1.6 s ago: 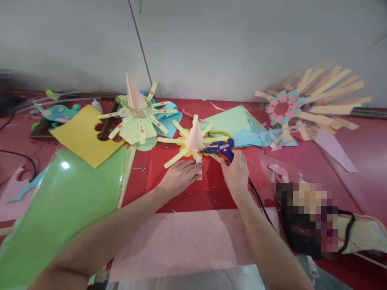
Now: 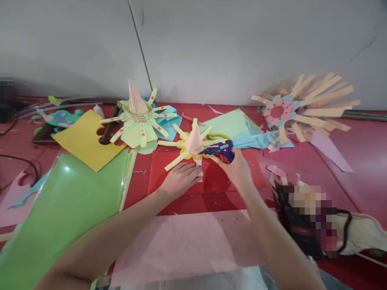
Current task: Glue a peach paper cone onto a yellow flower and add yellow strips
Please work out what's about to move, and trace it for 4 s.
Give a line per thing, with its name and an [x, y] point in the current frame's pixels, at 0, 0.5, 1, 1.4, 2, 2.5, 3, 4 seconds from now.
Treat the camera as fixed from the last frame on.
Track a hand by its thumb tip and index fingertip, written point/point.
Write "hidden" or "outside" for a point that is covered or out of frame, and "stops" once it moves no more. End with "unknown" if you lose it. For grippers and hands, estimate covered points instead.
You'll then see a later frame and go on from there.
blue hot glue gun: [223, 150] [231, 147] [239, 144] stops
left hand: [201, 176]/[202, 171] [202, 177]/[202, 172] [202, 177]/[202, 171] [201, 177]/[202, 172] [202, 177]/[202, 172] [200, 174]/[201, 164] [200, 175]/[202, 164] [201, 176]/[199, 163]

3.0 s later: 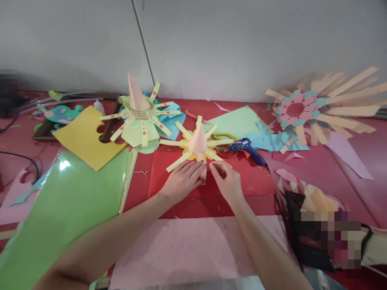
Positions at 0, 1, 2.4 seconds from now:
right hand: [211, 166]/[211, 165] [207, 168]/[202, 162] [207, 170]/[198, 156]

